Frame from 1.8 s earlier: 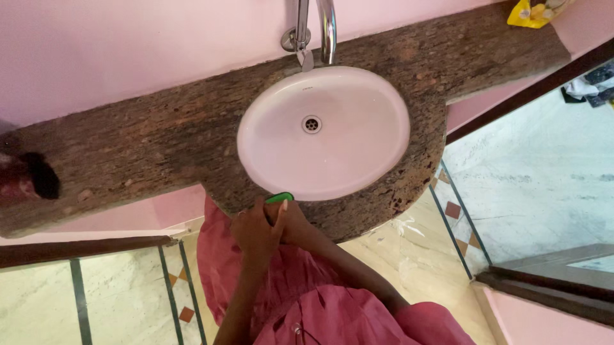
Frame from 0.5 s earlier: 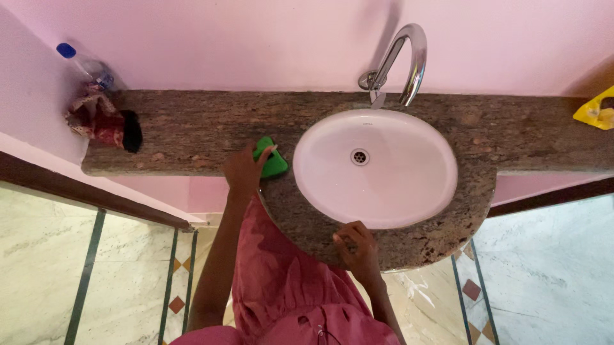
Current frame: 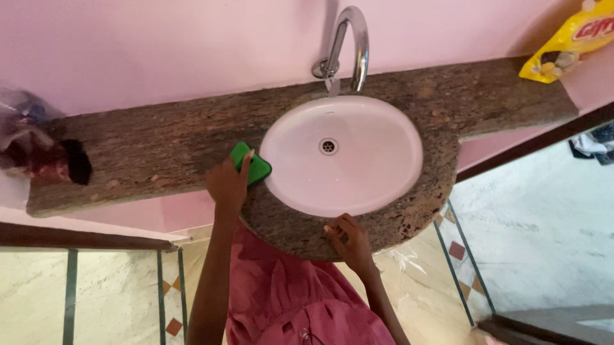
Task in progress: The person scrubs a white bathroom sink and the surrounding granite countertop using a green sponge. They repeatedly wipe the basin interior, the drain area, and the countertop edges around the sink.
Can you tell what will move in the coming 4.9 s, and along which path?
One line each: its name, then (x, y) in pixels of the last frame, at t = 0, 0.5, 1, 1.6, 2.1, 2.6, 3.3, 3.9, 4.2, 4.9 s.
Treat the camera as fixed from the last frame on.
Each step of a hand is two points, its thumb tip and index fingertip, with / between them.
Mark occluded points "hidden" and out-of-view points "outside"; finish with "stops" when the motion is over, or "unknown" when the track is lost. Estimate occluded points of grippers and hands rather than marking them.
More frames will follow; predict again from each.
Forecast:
green scrubber sponge with handle: (249, 164) (342, 228) (363, 221) (367, 225) (376, 229) (314, 224) (402, 221) (292, 211) (308, 227) (362, 208)
left hand: (252, 155)/(233, 169) (336, 252)/(326, 245) (347, 244)/(335, 244) (357, 247)/(354, 234) (365, 253)/(357, 243) (310, 257)/(300, 243) (403, 240)/(404, 220) (290, 239)/(284, 229) (312, 253)/(304, 245) (369, 228)/(363, 211)
right hand: (326, 227)/(329, 228) (327, 257)/(330, 231) (342, 236)/(347, 222) (352, 236)/(354, 222) (366, 227)/(365, 231) (298, 235)/(303, 237) (408, 213)/(406, 216) (280, 217)/(284, 218) (298, 233)/(300, 234) (366, 199)/(365, 203)

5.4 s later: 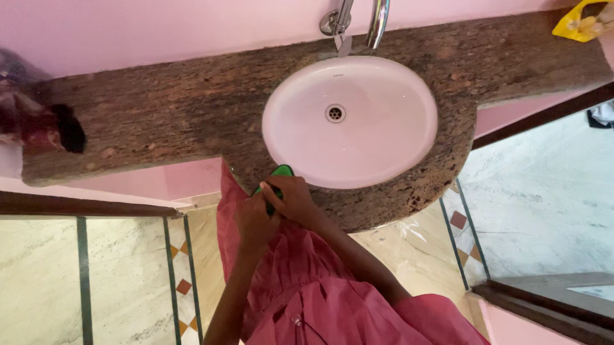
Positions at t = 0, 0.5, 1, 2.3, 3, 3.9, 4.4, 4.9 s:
green scrubber sponge with handle: (276, 180) (356, 206) (355, 194) (267, 196) (266, 173) (235, 130) (205, 98) (195, 86)
left hand: (279, 202)/(270, 195) (365, 230)/(359, 217) (359, 215)/(358, 192) (282, 211)/(270, 203) (277, 179)/(264, 178) (236, 123)/(223, 113) (207, 85)/(192, 70) (199, 71)/(184, 67)
right hand: (262, 186)/(267, 187) (359, 207)/(359, 211) (359, 188)/(359, 196) (276, 210)/(264, 200) (286, 183)/(264, 167) (241, 113)/(244, 113) (203, 77)/(201, 67) (196, 64)/(194, 60)

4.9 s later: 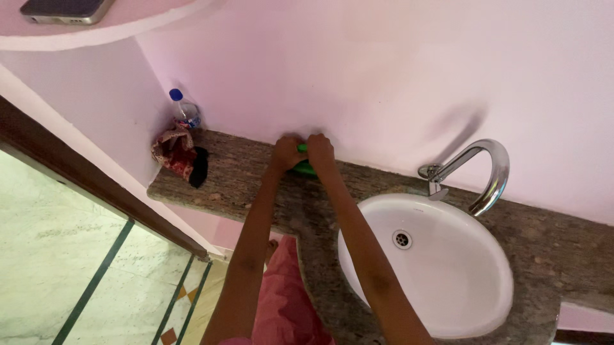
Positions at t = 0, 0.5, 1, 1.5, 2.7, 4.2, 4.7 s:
green scrubber sponge with handle: (303, 162) (305, 164) (303, 176) (299, 198) (355, 284) outside outside
left hand: (313, 154)/(303, 145) (313, 163)/(304, 152) (312, 173)/(296, 168) (307, 194)/(293, 186) (363, 294)/(344, 284) outside outside
right hand: (313, 147)/(314, 144) (313, 155)/(315, 155) (311, 165)/(313, 161) (305, 182)/(306, 183) (369, 300)/(360, 280) outside outside

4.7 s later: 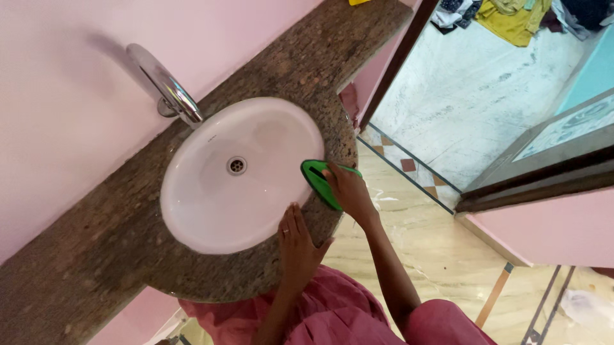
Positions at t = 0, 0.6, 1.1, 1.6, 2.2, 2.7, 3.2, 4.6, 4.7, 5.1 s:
green scrubber sponge with handle: (323, 181) (326, 168) (325, 201) (319, 181) (344, 189) (345, 192) (349, 185) (347, 134) (343, 127) (338, 116)
left hand: (334, 238)/(294, 204) (333, 237)/(298, 207) (340, 236)/(310, 201) (363, 185)/(349, 160) (367, 212)/(341, 179) (369, 208)/(346, 181) (373, 196)/(355, 165) (372, 124)/(351, 119) (369, 116)/(349, 113) (359, 102)/(332, 105)
right hand: (324, 172)/(328, 170) (318, 152)/(331, 155) (315, 197)/(316, 196) (329, 183)/(334, 172) (331, 199)/(344, 195) (337, 192)/(350, 193) (339, 187)/(353, 183) (340, 127)/(347, 122) (336, 121)/(340, 115) (328, 107)/(331, 100)

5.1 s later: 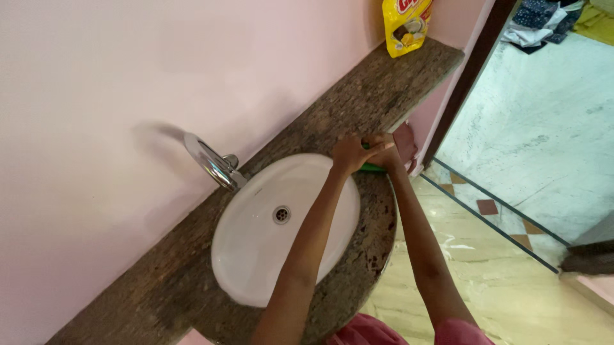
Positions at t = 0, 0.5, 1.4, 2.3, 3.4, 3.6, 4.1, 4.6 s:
green scrubber sponge with handle: (369, 161) (359, 177) (322, 277) (367, 257) (307, 319) (321, 292) (196, 304) (181, 270)
left hand: (388, 149)/(362, 151) (377, 169)/(357, 161) (342, 302)/(311, 272) (391, 276)/(371, 243) outside/(315, 321) (339, 318)/(314, 284) (200, 304)/(171, 307) (207, 312)/(178, 320)
right hand: (359, 152)/(363, 144) (350, 168)/(353, 159) (310, 303)/(314, 290) (358, 262)/(369, 257) (321, 340)/(318, 328) (314, 312)/(317, 302) (200, 301)/(202, 282) (160, 269)/(176, 254)

